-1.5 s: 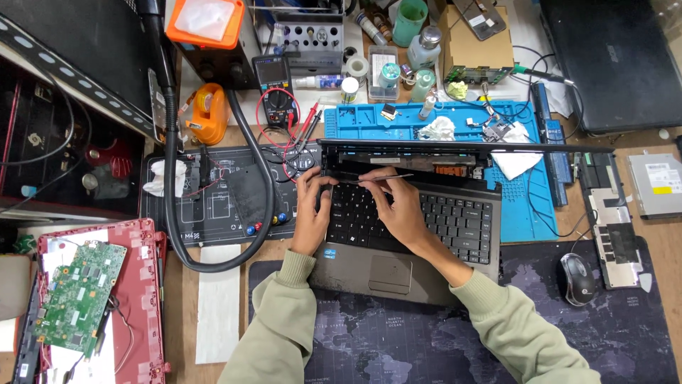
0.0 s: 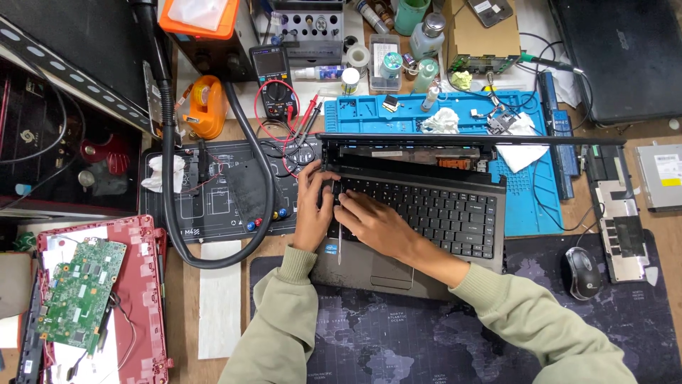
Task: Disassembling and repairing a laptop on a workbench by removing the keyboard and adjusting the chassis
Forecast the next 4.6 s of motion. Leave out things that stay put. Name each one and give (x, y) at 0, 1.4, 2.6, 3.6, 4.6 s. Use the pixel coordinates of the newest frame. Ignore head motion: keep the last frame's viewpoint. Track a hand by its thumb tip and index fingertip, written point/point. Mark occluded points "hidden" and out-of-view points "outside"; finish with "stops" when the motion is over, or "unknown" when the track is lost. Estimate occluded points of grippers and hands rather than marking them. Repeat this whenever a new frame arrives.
thin metal pry tool: hidden (345, 176) hidden (376, 178) (371, 181)
left hand: (324, 188)/(339, 178) (329, 187)/(340, 176) (346, 187)/(340, 179) stops
right hand: (345, 208)/(338, 209) (352, 172)/(348, 169) (355, 177)/(351, 175) (390, 191)/(392, 192) (390, 193)/(390, 192)

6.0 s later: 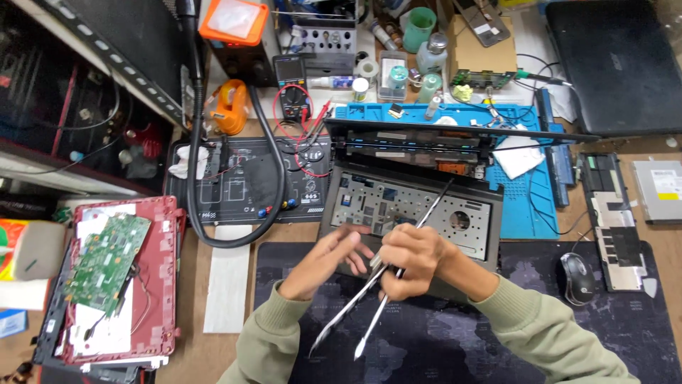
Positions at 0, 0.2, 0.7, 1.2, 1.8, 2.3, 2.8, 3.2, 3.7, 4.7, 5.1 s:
laptop keyboard with silver backing: (382, 269) (355, 273) (277, 241) (260, 213) (252, 208) stops
thin metal pry tool: (375, 318) (344, 340) (288, 275) (305, 232) (373, 190) (438, 150) (443, 187) hidden hidden hidden hidden
left hand: (357, 235)/(371, 229) (348, 258)/(360, 239) (256, 226)/(243, 202) (234, 206)/(220, 186) (238, 193)/(237, 176) (323, 187)/(325, 168) (324, 157)/(318, 138) (331, 163)/(329, 141) (324, 159)/(326, 142) stops
right hand: (378, 292)/(388, 275) (349, 311)/(357, 289) (304, 269)/(300, 261) (325, 232)/(305, 224) (386, 188)/(376, 179) (453, 142)/(454, 129) (441, 186)/(448, 160) (435, 126)/(416, 112) (345, 47)/(346, 47) (335, 28)/(328, 28) (333, 36)/(333, 39)

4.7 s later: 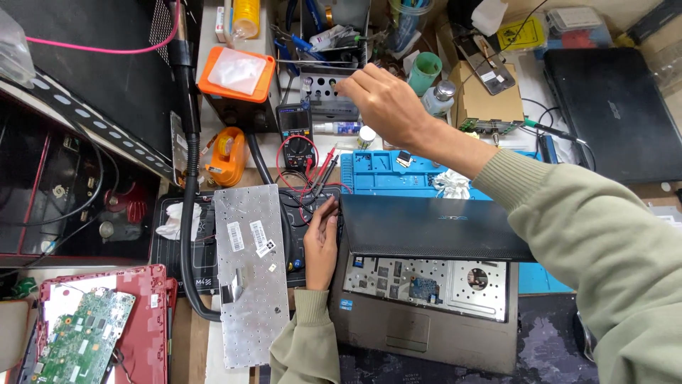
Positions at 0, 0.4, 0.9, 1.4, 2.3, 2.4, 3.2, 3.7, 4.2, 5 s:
gray Acer laptop: (428, 275) (428, 275) (431, 279) (431, 279) (455, 287) (456, 285) (444, 238) stops
left hand: (333, 218)/(333, 198) (333, 218)/(333, 198) (333, 217)/(334, 198) (338, 223)/(338, 199) (436, 232)/(421, 213) (440, 231)/(424, 214) (435, 234)/(420, 211) (433, 234)/(418, 213) (407, 245)/(395, 218) (353, 259)/(346, 238)
right hand: (350, 87)/(342, 87) (344, 91)/(344, 94) (353, 125)/(347, 102) (482, 248)/(483, 221) (518, 237)/(522, 225) (520, 224)/(521, 214) (506, 125)/(516, 126) (510, 133)/(520, 137) (532, 166)/(562, 133) (512, 284)/(527, 257)

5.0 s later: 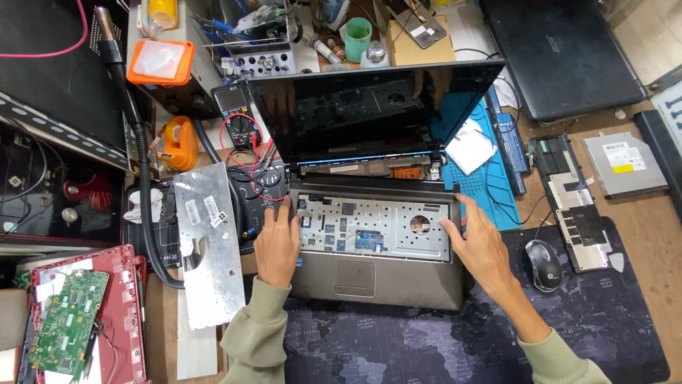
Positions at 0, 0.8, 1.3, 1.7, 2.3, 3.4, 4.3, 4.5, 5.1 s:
gray Acer laptop: (375, 190) (376, 186) (374, 181) (374, 179) (375, 178) (376, 176) (374, 175) (374, 170) (372, 156)
left hand: (295, 219)/(287, 201) (296, 221)/(289, 200) (294, 209)/(288, 187) (293, 203)/(288, 183) (293, 200)/(290, 184) (355, 266)/(342, 245) (344, 281)/(348, 274) (345, 279)/(348, 272) (344, 265)/(343, 266)
right hand: (444, 223)/(458, 196) (449, 196)/(452, 173) (444, 187)/(447, 167) (443, 180)/(445, 164) (444, 179)/(444, 164) (432, 196)/(429, 173) (365, 278)/(359, 268) (364, 277)/(360, 267) (369, 266)/(361, 258)

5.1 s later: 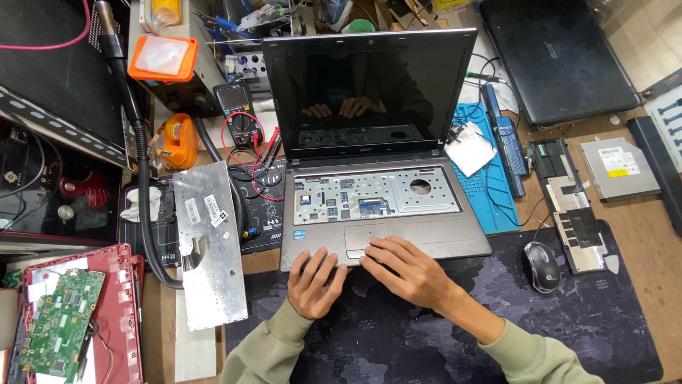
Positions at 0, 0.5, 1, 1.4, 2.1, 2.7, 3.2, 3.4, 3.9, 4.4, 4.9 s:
gray Acer laptop: (375, 158) (370, 148) stops
left hand: (346, 267)/(344, 268) (335, 247)/(342, 244) (328, 245)/(311, 237) (320, 245)/(266, 210) (316, 248)/(274, 216) (315, 247)/(271, 214) (315, 246)/(278, 213) (312, 249)/(285, 220) (288, 245)/(285, 236) (288, 244)/(286, 237) (295, 246)/(271, 225)
right hand: (371, 268)/(363, 260) (365, 240)/(364, 233) (361, 241)/(367, 228) (357, 244)/(359, 219) (359, 239)/(362, 214) (358, 248)/(359, 226) (352, 246)/(352, 226) (353, 246)/(351, 230) (353, 249)/(355, 232) (352, 251)/(355, 234) (351, 244)/(351, 233)

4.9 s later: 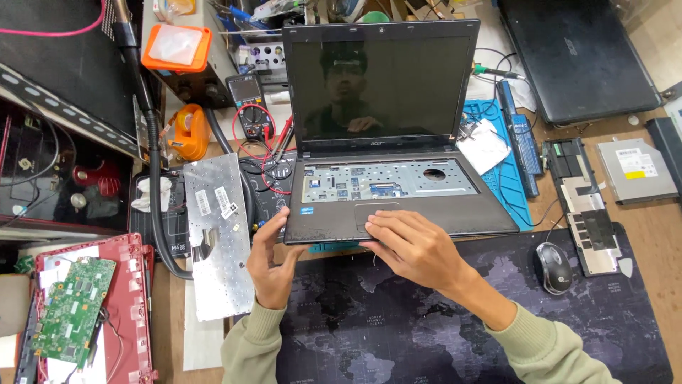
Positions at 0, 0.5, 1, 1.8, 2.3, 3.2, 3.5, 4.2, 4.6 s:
gray Acer laptop: (384, 143) (381, 145) (382, 145) (389, 173) stops
left hand: (308, 241)/(285, 220) (299, 239)/(282, 230) (299, 244)/(286, 216) (309, 271)/(301, 248) (307, 248)/(293, 226) (316, 244)/(302, 228) (314, 243)/(302, 224) (316, 246)/(305, 226) (346, 204)/(329, 182)
right hand: (366, 241)/(367, 229) (316, 246)/(309, 234) (311, 246)/(297, 232) (337, 280)/(335, 262) (447, 227)/(464, 201) (463, 217)/(467, 195) (466, 215)/(468, 193) (456, 213)/(464, 200) (412, 190)/(424, 162)

